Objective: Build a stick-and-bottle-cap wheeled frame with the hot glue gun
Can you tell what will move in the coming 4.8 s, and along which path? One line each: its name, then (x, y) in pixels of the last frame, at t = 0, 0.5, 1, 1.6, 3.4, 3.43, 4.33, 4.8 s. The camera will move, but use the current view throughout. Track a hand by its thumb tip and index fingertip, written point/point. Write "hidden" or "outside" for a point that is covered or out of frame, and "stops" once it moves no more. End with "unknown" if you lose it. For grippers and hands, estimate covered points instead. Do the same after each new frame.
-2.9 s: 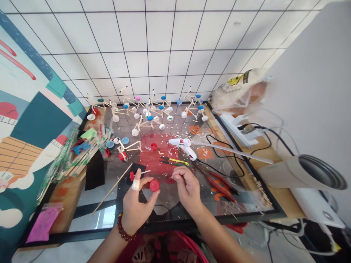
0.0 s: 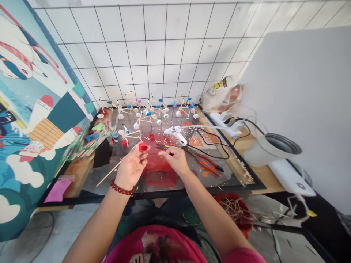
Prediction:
red bottle cap: (144, 148) (139, 143) (142, 150) (161, 151) (156, 164) stops
red bottle cap: (132, 157) (132, 157) (132, 157) (132, 157) (132, 158) (132, 157) (135, 149) (135, 149)
short wooden stick: (141, 155) (141, 155) hidden hidden (141, 156) (141, 155) (143, 148) hidden
white hot glue gun: (176, 132) (176, 132) (176, 132) (176, 132) (174, 132) (174, 132) (177, 146) (168, 150)
left hand: (140, 145)/(142, 144) (134, 146)/(134, 136) (136, 153)/(137, 143) (156, 148)/(159, 150) (132, 160)/(130, 143) (132, 160)/(130, 143) (137, 151)/(128, 134) (136, 152)/(129, 134)
right hand: (157, 154)/(161, 157) (175, 151)/(174, 153) (191, 170)/(186, 148) (161, 154)/(161, 150) (172, 140)/(176, 136) (172, 140)/(176, 136) (181, 149)/(181, 151) (174, 153)/(174, 154)

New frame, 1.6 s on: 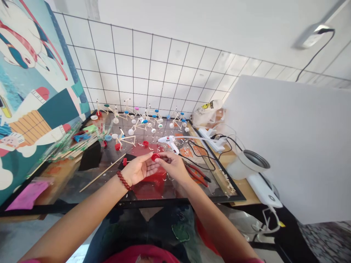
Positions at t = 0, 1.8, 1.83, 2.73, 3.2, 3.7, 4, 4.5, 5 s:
red bottle cap: (155, 157) (148, 170) stops
red bottle cap: (125, 161) (125, 162) (125, 162) (130, 153) (130, 153) (130, 153) (130, 154) (131, 163) (131, 163)
short wooden stick: hidden (134, 161) (134, 161) (138, 153) hidden hidden hidden (137, 159) (137, 158)
white hot glue gun: (169, 141) (169, 141) (169, 141) (172, 153) (164, 156) (160, 158) (159, 157) (158, 157) (156, 156)
left hand: (152, 153)/(155, 155) (125, 165)/(125, 146) (125, 164)/(125, 147) (132, 155)/(125, 137) (131, 155)/(126, 137) (131, 156)/(126, 137) (131, 156)/(127, 137) (132, 162)/(132, 144) (134, 163)/(133, 144)
right hand: (157, 159)/(157, 155) (166, 148)/(170, 145) (166, 148)/(170, 145) (175, 156)/(175, 160) (169, 160)/(168, 161) (166, 160)/(167, 163) (165, 160)/(167, 163) (163, 159)/(167, 164) (162, 159)/(166, 164)

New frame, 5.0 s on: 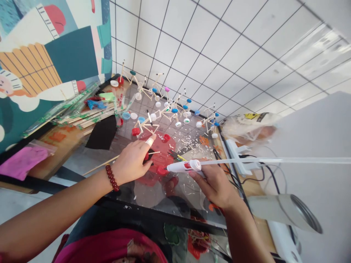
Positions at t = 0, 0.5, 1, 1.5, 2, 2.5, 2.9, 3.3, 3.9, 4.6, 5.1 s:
red bottle cap: (162, 170) (162, 170) (162, 170) (162, 170) (162, 170) (162, 170) (162, 170) (162, 170) (162, 170) (157, 163) (156, 165)
short wooden stick: (154, 153) hidden hidden hidden hidden hidden hidden hidden hidden hidden (162, 152)
white hot glue gun: (186, 167) (185, 167) (184, 167) (182, 166) (180, 164) (179, 163) (178, 163) (186, 160) (192, 168) (216, 150) (197, 141)
left hand: (150, 160)/(157, 136) (153, 163)/(165, 140) (152, 162)/(164, 140) (151, 162)/(164, 140) (151, 162)/(164, 140) (152, 163)/(164, 140) (151, 164)/(163, 139) (154, 167)/(163, 138) (161, 171)/(167, 139) (159, 165)/(168, 147) (158, 169)/(166, 139)
right hand: (192, 172)/(193, 179) (190, 172)/(193, 178) (189, 172)/(193, 178) (188, 171)/(190, 175) (185, 168)/(189, 172) (183, 168)/(188, 173) (182, 168)/(186, 173) (190, 166)/(192, 170) (193, 172)/(191, 175) (213, 155)/(209, 151) (195, 146)/(194, 143)

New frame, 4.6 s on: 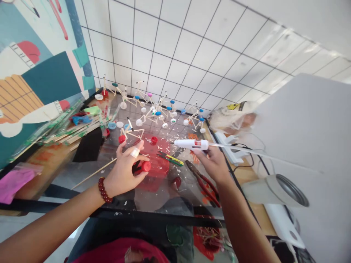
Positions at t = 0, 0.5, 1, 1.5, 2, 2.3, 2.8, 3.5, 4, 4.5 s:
red bottle cap: (146, 167) (145, 169) (144, 172) (143, 172) (143, 172) (143, 172) (166, 158) stops
red bottle cap: hidden hidden hidden (134, 160) (132, 158) (134, 160) (127, 164) (136, 168) (146, 170) (147, 174)
short wooden stick: hidden (146, 155) (145, 156) (143, 157) (142, 154) (145, 156) (134, 165) (153, 165) (159, 159) (158, 164)
white hot glue gun: (194, 145) (181, 140) stops
left hand: (145, 168)/(151, 150) (145, 171)/(147, 142) (146, 176)/(150, 149) (133, 164)/(139, 149) (133, 161)/(135, 140) (134, 164)/(132, 139) (133, 152)/(138, 147) (150, 167)/(150, 155) (159, 161)/(158, 151) (163, 161)/(159, 151)
right hand: (194, 150)/(192, 146) (181, 144)/(181, 142) (184, 155)/(186, 144) (181, 170)/(180, 173) (156, 173)/(155, 163) (142, 180)/(143, 165) (168, 160)/(164, 159) (171, 162)/(165, 158) (172, 159)/(167, 158) (172, 160)/(166, 160)

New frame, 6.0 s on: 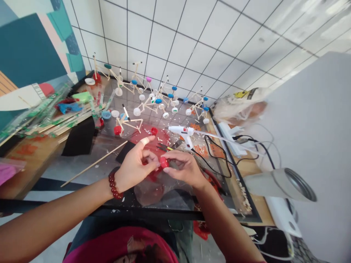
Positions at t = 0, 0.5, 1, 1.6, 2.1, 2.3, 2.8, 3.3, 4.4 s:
red bottle cap: (164, 162) (162, 164) (161, 166) (161, 165) (158, 160) (166, 156) (170, 151) (160, 164) (164, 156)
short wooden stick: hidden hidden hidden hidden hidden (155, 163) (143, 156) (126, 148) (114, 152)
left hand: (163, 163)/(155, 138) (158, 165)/(153, 136) (157, 165)/(151, 136) (154, 164)/(149, 135) (154, 161)/(148, 134) (151, 163)/(151, 138) (156, 147)/(156, 137) (123, 161)/(126, 154) (100, 176)/(103, 162)
right hand: (164, 170)/(161, 160) (161, 172)/(158, 162) (161, 174)/(157, 163) (159, 173)/(157, 165) (159, 172)/(157, 153) (166, 163)/(164, 156) (169, 158)/(174, 148) (162, 169)/(157, 160) unknown

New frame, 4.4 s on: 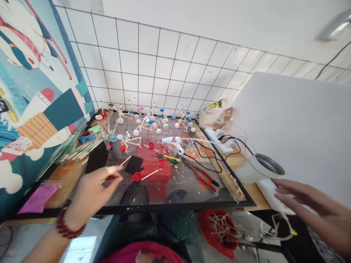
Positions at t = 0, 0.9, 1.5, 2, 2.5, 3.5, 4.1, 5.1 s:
short wooden stick: (125, 161) (145, 151) (156, 146) stops
white hot glue gun: (173, 142) (173, 140) (179, 136) (177, 138) (177, 139) (177, 139) (178, 138) (170, 138)
left hand: (118, 178)/(118, 169) (147, 171)/(156, 157) (159, 144)/(148, 138) (158, 146)/(148, 138) (157, 147)/(148, 138) (157, 146)/(149, 141) (158, 146)/(150, 141) (155, 146)/(147, 140)

